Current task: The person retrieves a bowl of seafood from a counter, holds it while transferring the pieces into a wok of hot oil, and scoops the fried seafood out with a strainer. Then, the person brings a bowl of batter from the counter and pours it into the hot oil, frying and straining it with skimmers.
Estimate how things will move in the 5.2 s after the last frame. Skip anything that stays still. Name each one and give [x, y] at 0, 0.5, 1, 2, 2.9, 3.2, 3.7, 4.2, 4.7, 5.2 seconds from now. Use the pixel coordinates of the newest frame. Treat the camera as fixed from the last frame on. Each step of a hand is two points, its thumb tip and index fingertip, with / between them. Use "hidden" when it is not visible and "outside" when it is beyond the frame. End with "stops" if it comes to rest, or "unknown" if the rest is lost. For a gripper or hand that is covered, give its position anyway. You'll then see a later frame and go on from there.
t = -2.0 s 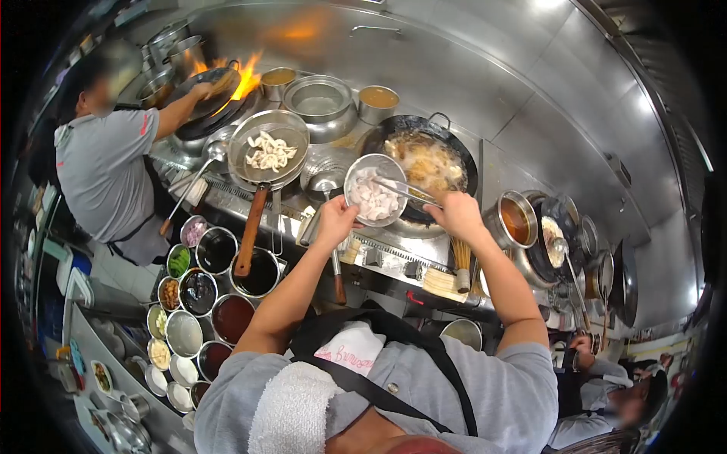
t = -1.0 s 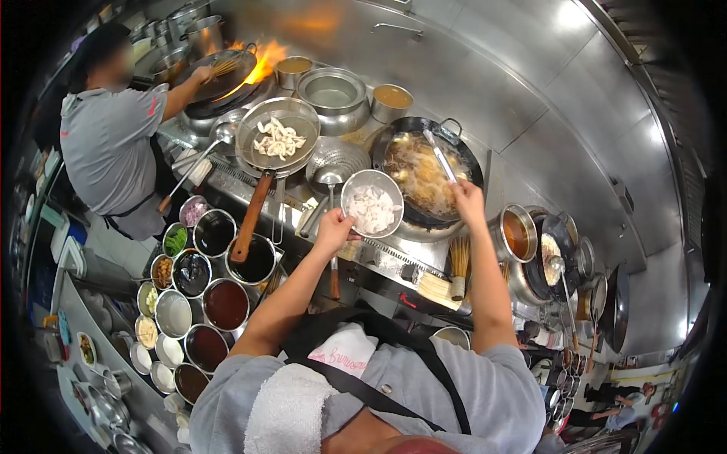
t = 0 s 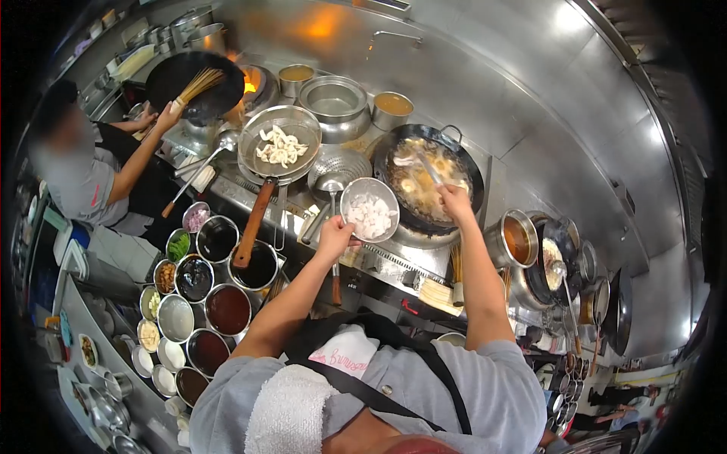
steel bowl for floured seafood: [369, 210] [370, 198] [376, 202] [384, 200] [406, 191] [399, 189] [406, 196] [397, 192] [390, 196] [389, 199]
metal tongs: [432, 171] [412, 218] [465, 179] [438, 202] [450, 230] [455, 220] [503, 193] [455, 210] [458, 210] [491, 190]
left hand: [353, 224]/[352, 228] [356, 214]/[353, 217] [357, 216]/[355, 218] [367, 212]/[365, 216] [388, 205]/[385, 209] [380, 204]/[382, 203] [387, 207]/[384, 211] [379, 206]/[376, 210] [370, 208]/[372, 209] [370, 209]/[367, 214]
right hand: [437, 187]/[438, 194] [430, 238]/[434, 224] [480, 206]/[486, 195] [461, 225]/[464, 211] [467, 248]/[471, 230] [472, 243]/[475, 230] [513, 217]/[518, 207] [470, 228]/[475, 210] [475, 238]/[478, 225] [500, 206]/[508, 201]

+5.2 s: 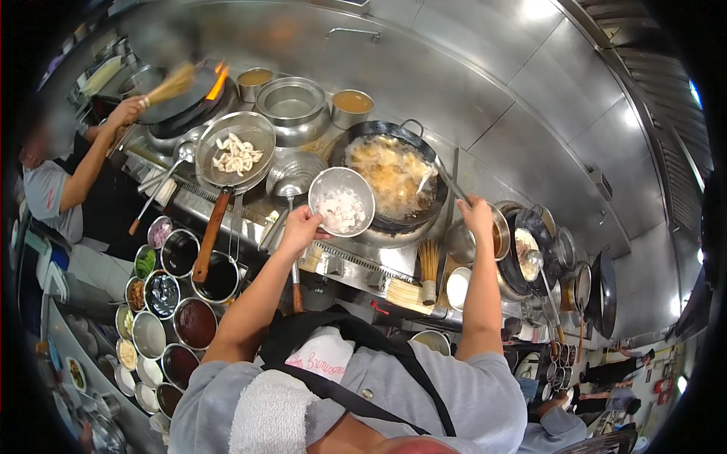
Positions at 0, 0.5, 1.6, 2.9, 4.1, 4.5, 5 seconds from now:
steel bowl for floured seafood: [341, 202] [345, 193] [323, 199] [333, 187] [342, 200] [343, 203] [349, 197]
metal tongs: [452, 184] [395, 221] [425, 149] [413, 118] [423, 205] [450, 199] [413, 218]
left hand: [321, 214]/[319, 219] [325, 210]/[325, 213] [303, 218]/[306, 216] [318, 202]/[315, 206] [323, 215]/[325, 214] [320, 218]/[323, 216] [329, 214]/[330, 214]
right hand: [462, 200]/[471, 194] [411, 237]/[417, 218] [438, 175]/[443, 168] [428, 137]/[437, 126] [443, 230]/[449, 217] [461, 221]/[468, 213] [427, 237]/[435, 221]

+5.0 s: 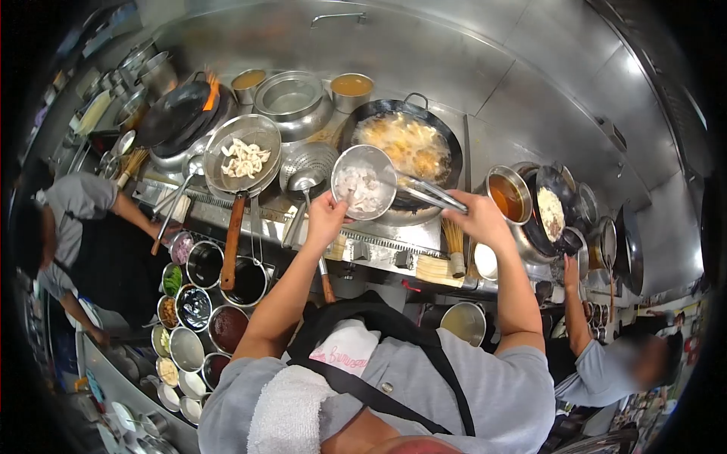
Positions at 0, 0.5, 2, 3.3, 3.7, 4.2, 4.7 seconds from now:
steel bowl for floured seafood: [363, 182] [366, 182] [355, 185] [360, 185] [367, 176] [374, 171] [349, 175]
metal tongs: [431, 194] [448, 178] [448, 174] [451, 171] [463, 164] [423, 195] [426, 170]
left hand: [346, 202]/[347, 202] [349, 202]/[350, 201] [340, 203]/[341, 202] [345, 202]/[342, 206] [349, 199]/[351, 197] [358, 196]/[360, 192] [335, 194]/[329, 201]
right hand: [448, 211]/[453, 194] [472, 203]/[476, 187] [466, 203]/[469, 193] [473, 201]/[479, 185] [474, 180]/[480, 175] [448, 212]/[448, 192] [447, 199]/[453, 183]

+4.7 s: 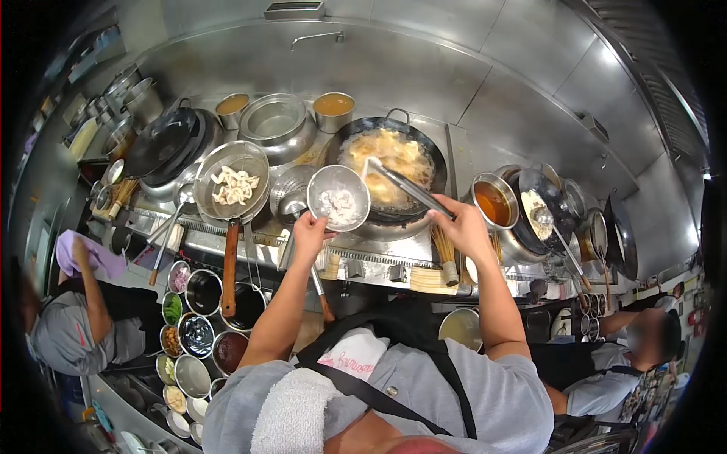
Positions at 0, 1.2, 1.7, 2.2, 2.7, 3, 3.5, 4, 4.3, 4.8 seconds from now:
steel bowl for floured seafood: [338, 197] [354, 229] [345, 241] [330, 227] [337, 224] [341, 231] [336, 224] [352, 223] [337, 227] [340, 221]
metal tongs: [411, 188] [392, 243] [430, 213] [418, 198] [399, 243] [450, 197] [454, 181] [382, 254] [429, 212] [441, 187]
left hand: [326, 217]/[320, 224] [345, 253]/[345, 252] [329, 261]/[327, 267] [315, 249]/[314, 252] [319, 245]/[320, 246] [324, 250]/[324, 251] [320, 246]/[320, 250] [335, 249]/[337, 246] [321, 249]/[319, 254] [325, 242]/[322, 249]
right hand: [433, 215]/[439, 199] [415, 256]/[414, 239] [448, 239]/[451, 225] [436, 229]/[441, 215] [420, 267]/[424, 252] [464, 225]/[469, 213] [463, 204]/[463, 201] [406, 272]/[408, 253] [443, 234]/[449, 220] [454, 210]/[457, 206]

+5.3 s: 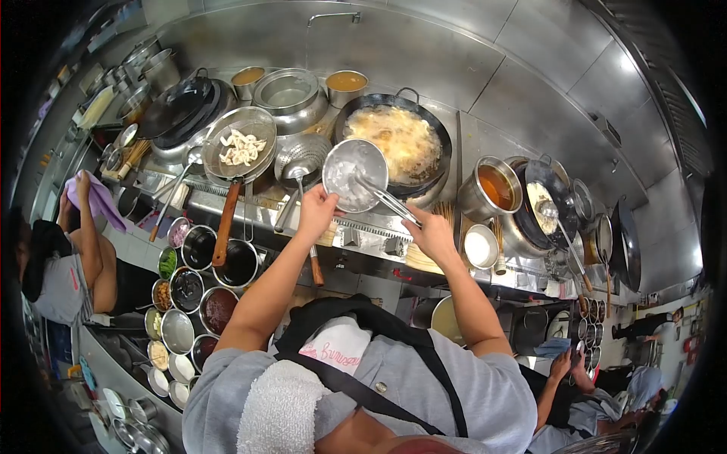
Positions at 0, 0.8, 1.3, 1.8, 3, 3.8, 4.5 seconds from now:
steel bowl for floured seafood: [354, 175] [296, 238] [212, 395] outside hidden hidden hidden
metal tongs: [390, 201] [448, 160] [434, 175] hidden [294, 86] [377, 282] [352, 228]
left hand: [337, 194]/[335, 199] [275, 268]/[277, 263] [195, 420]/[196, 413] outside [175, 371]/[184, 385] [202, 328]/[202, 327] [268, 334]/[264, 333]
right hand: [407, 223]/[413, 206] [451, 189]/[461, 178] [423, 207]/[434, 201] [434, 190]/[429, 192] [290, 90]/[298, 90] [368, 314]/[377, 311] [405, 277]/[388, 270]

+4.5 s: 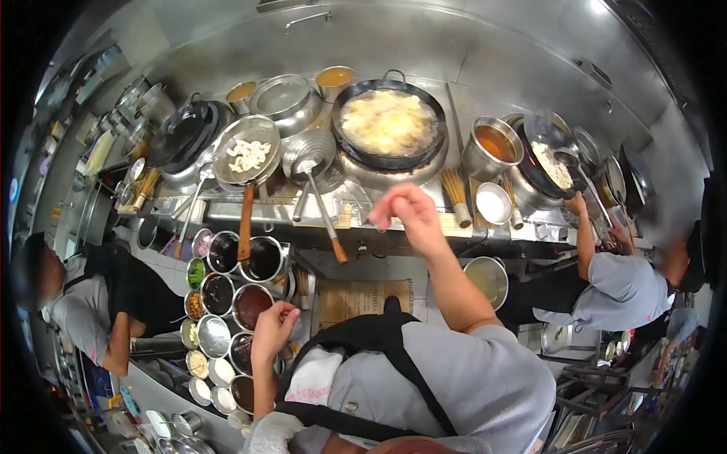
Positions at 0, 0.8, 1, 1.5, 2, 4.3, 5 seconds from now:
fine mesh skimmer with metal handle: [262, 190] [262, 190] [262, 190] [262, 190] [262, 190] [411, 87] [436, 114]
left hand: [298, 311]/[294, 311] [379, 268]/[373, 268] [389, 264]/[383, 260] [358, 279]/[353, 276] [226, 230]/[227, 229] unknown
right hand: [409, 213]/[394, 212] [651, 230]/[638, 215] [634, 244]/[621, 228] [338, 301]/[301, 318] [282, 215]/[283, 215] [455, 146]/[451, 133] [455, 176]/[453, 168]

